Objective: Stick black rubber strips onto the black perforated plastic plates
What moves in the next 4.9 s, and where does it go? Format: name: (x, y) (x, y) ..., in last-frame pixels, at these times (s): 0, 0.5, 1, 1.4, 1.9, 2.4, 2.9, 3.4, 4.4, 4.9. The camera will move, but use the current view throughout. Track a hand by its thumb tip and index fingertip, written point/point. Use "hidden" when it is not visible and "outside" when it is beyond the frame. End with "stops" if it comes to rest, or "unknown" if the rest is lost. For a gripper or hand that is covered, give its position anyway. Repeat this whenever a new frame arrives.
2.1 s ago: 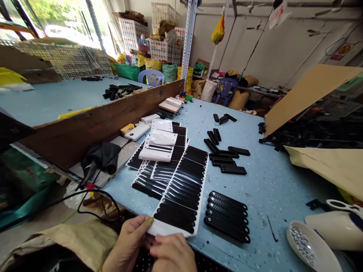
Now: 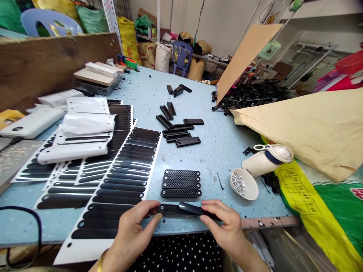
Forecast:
black rubber strip: (196, 210) (179, 211) (176, 211) (175, 211) (175, 210) (175, 210) (174, 209) (182, 208) (180, 211) (180, 211)
left hand: (160, 212)/(161, 204) (159, 212)/(163, 205) (159, 213)/(163, 207) (159, 213)/(163, 206) (159, 212)/(164, 201) (161, 213)/(167, 208) (160, 214)/(167, 208) (162, 213)/(166, 207) (59, 271)/(73, 263) (81, 263)/(89, 263)
right hand: (204, 214)/(200, 210) (188, 214)/(184, 210) (187, 213)/(181, 208) (187, 213)/(180, 209) (185, 211)/(181, 205) (185, 214)/(181, 206) (187, 215)/(182, 205) (202, 216)/(203, 202) (99, 268)/(89, 247) (91, 256)/(77, 261)

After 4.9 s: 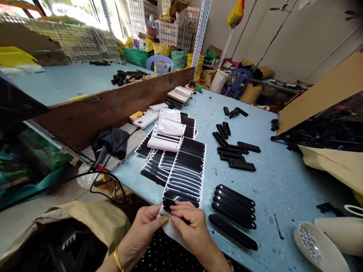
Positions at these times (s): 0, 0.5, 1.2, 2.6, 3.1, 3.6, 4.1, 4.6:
long white sheet of black strips: (185, 181) (184, 181) (181, 182) (191, 170) stops
black rubber strip: hidden (181, 213) (242, 217) (256, 220) (248, 208) (249, 211) (236, 203) (234, 203)
black perforated plastic plate: (234, 215) (234, 215) (234, 215) (234, 215) (229, 203) (232, 207) stops
left hand: (172, 217)/(174, 221) (160, 203)/(164, 212) (155, 199)/(152, 190) (214, 200)/(213, 195) (221, 198)/(219, 195) (218, 199)/(220, 193) (218, 197)/(220, 197) (217, 197)/(220, 196)
right hand: (172, 216)/(167, 214) (175, 217)/(169, 215) (235, 215)/(236, 209) (265, 231)/(264, 226) (257, 217)/(255, 213) (260, 220)/(257, 216) (248, 214)/(245, 208) (247, 213)/(243, 207)

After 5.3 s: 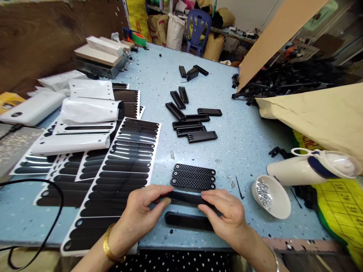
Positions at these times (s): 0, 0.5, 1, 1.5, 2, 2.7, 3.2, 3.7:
long white sheet of black strips: (118, 180) (118, 180) (118, 180) (118, 180) (118, 180) (118, 180) (118, 180) (109, 198)
left hand: (167, 197)/(175, 190) (169, 197)/(175, 193) (167, 198)/(175, 201) (171, 199)/(180, 195) (172, 199)/(179, 194) (172, 199)/(178, 194) (155, 209)/(161, 190) outside
right hand: (203, 203)/(199, 199) (203, 203)/(199, 198) (203, 203)/(199, 198) (202, 202)/(200, 198) (205, 203)/(201, 196) (207, 206)/(204, 195) (210, 239)/(201, 236) outside

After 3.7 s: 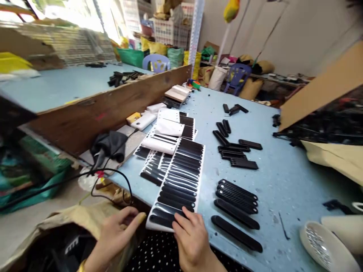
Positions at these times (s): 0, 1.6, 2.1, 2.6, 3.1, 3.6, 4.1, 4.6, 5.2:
long white sheet of black strips: (180, 183) (183, 187) (183, 181) (184, 176) stops
black perforated plastic plate: (237, 215) (237, 215) (237, 215) (237, 215) (237, 215) (238, 210) (237, 211) (239, 212) (235, 208)
black rubber strip: hidden (212, 231) (210, 234) (230, 233) (267, 229) (261, 213) (257, 216) (259, 217) (255, 206)
black perforated plastic plate: (237, 203) (237, 203) (237, 203) (237, 203) (237, 203) (237, 203) (237, 203) (237, 203) (232, 195)
left hand: (146, 220)/(146, 220) (168, 221)/(163, 210) unknown
right hand: (178, 233)/(170, 224) (207, 235)/(205, 219) (212, 239)/(208, 229) (236, 241)/(230, 227) (269, 235)/(266, 225) (266, 224)/(263, 217) (262, 225)/(259, 218) (261, 224)/(260, 217) (257, 210)/(253, 207)

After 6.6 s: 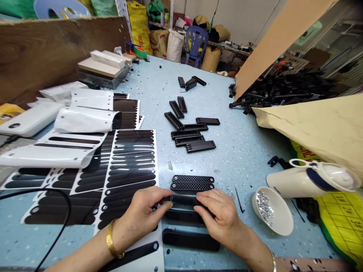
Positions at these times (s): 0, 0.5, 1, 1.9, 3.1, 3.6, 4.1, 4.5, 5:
right hand: (199, 205)/(193, 202) (197, 204)/(191, 203) (196, 203)/(191, 204) (194, 202)/(190, 197) (219, 195)/(213, 199) (216, 207)/(212, 195) (217, 207)/(211, 197) (218, 207)/(212, 199) (217, 206)/(212, 203)

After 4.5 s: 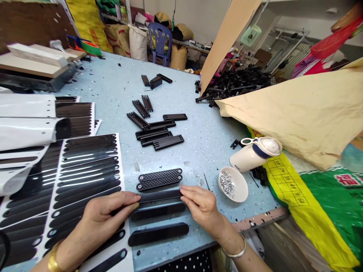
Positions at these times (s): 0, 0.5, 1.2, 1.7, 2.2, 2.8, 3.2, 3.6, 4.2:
long white sheet of black strips: (87, 196) (87, 196) (87, 196) (78, 235) (68, 248) (76, 214) (82, 189) stops
short white sheet with a few black strips: (17, 165) (17, 165) (17, 165) (17, 165) (17, 165) (6, 173) (63, 236) outside outside
black rubber strip: (161, 195) (160, 195) (158, 199) (162, 203) stops
black perforated plastic plate: (161, 198) (160, 198) (158, 202) (162, 207) stops
left hand: (136, 206)/(141, 200) (136, 205)/(142, 201) (134, 207)/(142, 207) outside outside outside unknown
right hand: (184, 197)/(177, 191) (184, 196)/(178, 195) (179, 204)/(170, 200) outside outside (46, 271)/(30, 260) outside outside outside

